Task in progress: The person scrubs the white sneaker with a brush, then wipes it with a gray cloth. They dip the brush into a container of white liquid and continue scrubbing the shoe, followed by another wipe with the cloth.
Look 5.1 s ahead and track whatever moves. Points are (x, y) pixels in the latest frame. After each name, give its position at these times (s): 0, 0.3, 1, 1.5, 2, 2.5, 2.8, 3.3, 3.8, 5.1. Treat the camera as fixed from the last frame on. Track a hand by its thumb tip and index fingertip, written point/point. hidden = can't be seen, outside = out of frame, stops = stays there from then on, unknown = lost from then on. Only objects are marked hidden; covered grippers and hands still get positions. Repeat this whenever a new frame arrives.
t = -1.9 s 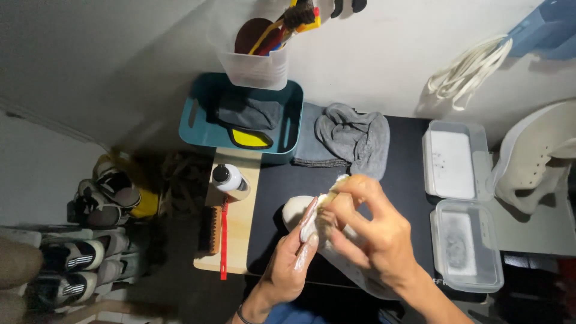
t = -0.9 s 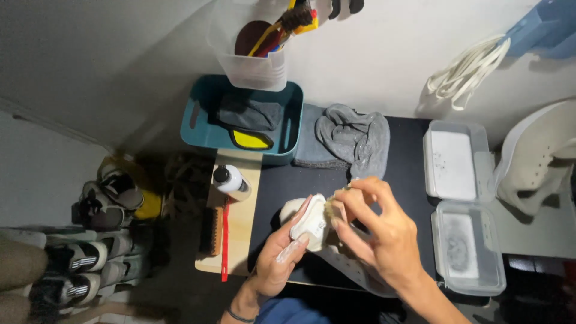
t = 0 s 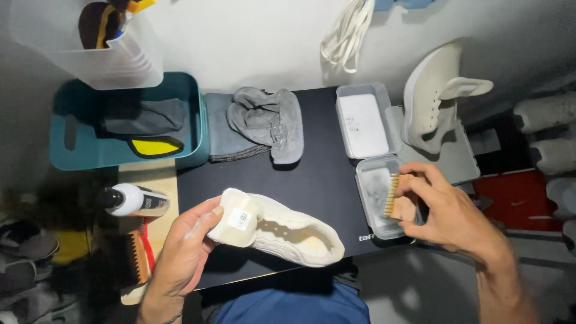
white sneaker: (281, 232) (266, 233) (286, 229) (292, 239) (294, 243) (298, 242) stops
wooden brush with pale bristles: (400, 198) (368, 194) (397, 201) (283, 227) (296, 214) (301, 211) (281, 238) (276, 245) (278, 225) (300, 213)
left hand: (220, 210)/(236, 195) (204, 215)/(219, 201) (226, 207)/(248, 196) (264, 210)/(286, 205) (272, 216)/(294, 212) (269, 214)/(289, 208) (267, 213)/(288, 204) (273, 215)/(292, 209) (270, 211)/(291, 213) (268, 209)/(287, 198)
right hand: (406, 226)/(404, 201) (370, 212)/(364, 192) (393, 207)/(395, 189) (276, 238)/(280, 227) (288, 226)/(294, 212) (294, 232)/(303, 214) (274, 272)/(277, 244) (274, 286)/(268, 258) (270, 256)/(264, 226) (293, 239)/(297, 216)

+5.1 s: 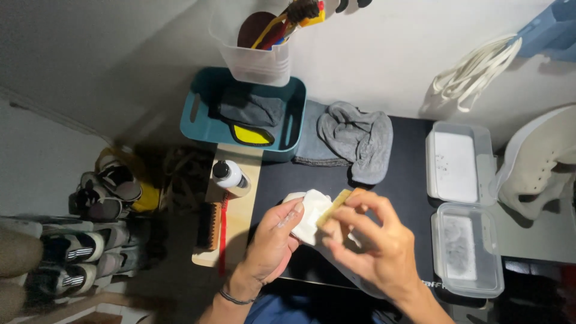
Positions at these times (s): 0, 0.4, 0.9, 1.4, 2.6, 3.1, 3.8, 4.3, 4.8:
wooden brush with pale bristles: (337, 212) (331, 198) (329, 191) (328, 196) (338, 191) (338, 189) (322, 211) (314, 216) (309, 233)
left hand: (303, 206)/(320, 198) (308, 209)/(326, 203) (304, 204)/(327, 202) (300, 211)/(316, 189) (316, 230)/(315, 194) (312, 229)/(312, 193) (309, 239)/(310, 197) (307, 229)/(309, 189) (300, 234)/(307, 192)
right hand: (328, 237)/(335, 215) (324, 222)/(327, 200) (322, 209)/(327, 190) (324, 214)/(329, 189) (332, 209)/(341, 187) (333, 205)/(340, 183) (317, 239)/(325, 208) (306, 250)/(315, 216) (305, 268)/(310, 236)

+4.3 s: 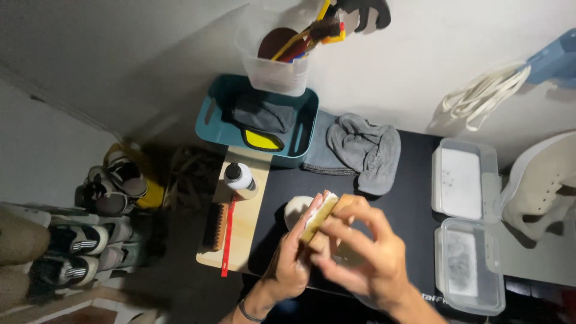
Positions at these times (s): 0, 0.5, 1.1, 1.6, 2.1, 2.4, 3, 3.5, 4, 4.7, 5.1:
wooden brush with pale bristles: (324, 223) (319, 239) (348, 202) (346, 203) (348, 202) (345, 206) (319, 244) (338, 221) (313, 248) (334, 225) (326, 226)
left hand: (315, 236)/(318, 198) (309, 240)/(316, 200) (319, 238)/(320, 201) (317, 238)/(317, 201) (319, 238)/(318, 201) (317, 237)/(318, 200) (319, 248)/(316, 201) (310, 216)/(326, 202) (304, 208)/(330, 204) (300, 209)/(321, 198) (304, 212)/(327, 197)
right hand: (315, 256)/(325, 223) (314, 272)/(320, 242) (340, 220)/(352, 201) (338, 221)/(350, 202) (339, 221)/(351, 202) (337, 225)/(348, 204) (312, 279)/(319, 248) (334, 237)/(338, 216) (306, 284)/(307, 261) (324, 241)/(328, 232) (316, 249)/(321, 229)

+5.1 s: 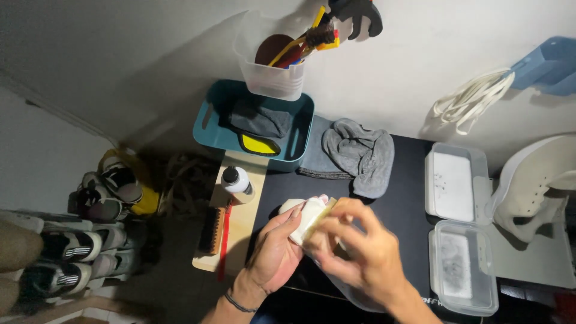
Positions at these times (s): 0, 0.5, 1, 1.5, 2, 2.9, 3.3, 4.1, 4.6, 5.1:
wooden brush with pale bristles: (324, 225) (315, 227) (314, 231) (317, 242) (317, 237) (335, 194) (313, 227) (341, 203) (328, 212) (329, 212)
left hand: (302, 211)/(324, 197) (304, 215)/(322, 197) (306, 215)/(323, 198) (298, 206)/(314, 191) (296, 204)/(313, 190) (305, 208)/(317, 188) (308, 208)/(318, 189) (314, 232)/(311, 193) (322, 242)/(327, 219) (319, 235)/(334, 220)
right hand: (314, 248)/(319, 228) (308, 256)/(310, 231) (309, 258)/(305, 236) (308, 276)/(307, 254) (307, 269)/(308, 248) (328, 210)/(333, 193) (305, 253)/(304, 234) (342, 216)/(346, 195) (326, 235)/(331, 212) (325, 240)/(331, 214)

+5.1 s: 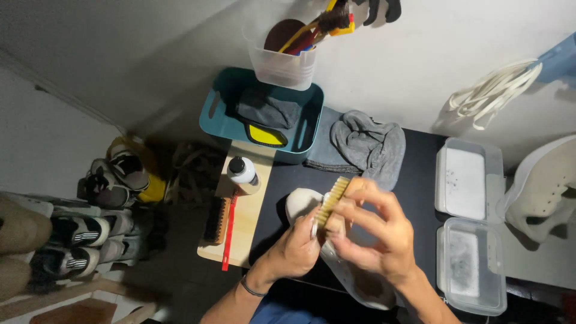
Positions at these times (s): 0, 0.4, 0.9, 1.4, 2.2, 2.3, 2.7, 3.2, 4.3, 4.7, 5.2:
wooden brush with pale bristles: (337, 204) (328, 216) (335, 209) (353, 196) (351, 200) (332, 225) (359, 190) (365, 182) (329, 208) (347, 180) (349, 182)
left hand: (325, 228)/(341, 214) (335, 231)/(340, 190) (338, 227)/(343, 180) (341, 219)/(348, 180) (344, 220)/(347, 177) (346, 224)/(344, 179) (333, 211)/(344, 175) (331, 211)/(338, 176) (312, 188)/(340, 196) (316, 185)/(350, 185) (315, 186)/(350, 182)
right hand: (332, 233)/(339, 206) (322, 245)/(331, 220) (328, 234)/(339, 209) (346, 217)/(360, 195) (346, 217)/(357, 197) (326, 257)/(332, 228) (355, 205)/(363, 188) (362, 191)/(372, 175) (321, 234)/(320, 217) (340, 190)/(346, 177) (343, 191)/(351, 173)

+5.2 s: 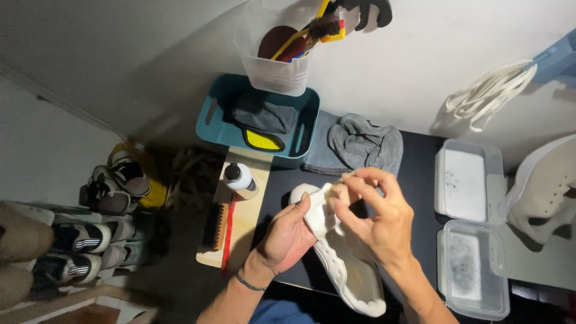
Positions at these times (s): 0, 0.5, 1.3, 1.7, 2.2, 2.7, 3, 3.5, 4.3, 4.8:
wooden brush with pale bristles: (344, 189) (333, 204) (330, 217) (335, 203) (328, 207) (328, 210) (316, 237) (319, 226) (316, 229) (318, 223)
left hand: (310, 193)/(346, 188) (308, 193)/(341, 196) (299, 194)/(331, 185) (311, 202)/(335, 182) (311, 202)/(327, 225) (307, 202)/(337, 200) (311, 202)/(331, 222) (308, 202)/(332, 184) (307, 198)/(334, 184) (308, 201)/(331, 206)
right hand: (338, 198)/(346, 180) (327, 216)/(329, 203) (324, 233)/(327, 220) (324, 233)/(333, 205) (314, 237)/(322, 212) (317, 238)/(329, 211) (309, 275)/(309, 241) (308, 256)/(315, 227) (307, 264)/(307, 240) (310, 250)/(312, 229)

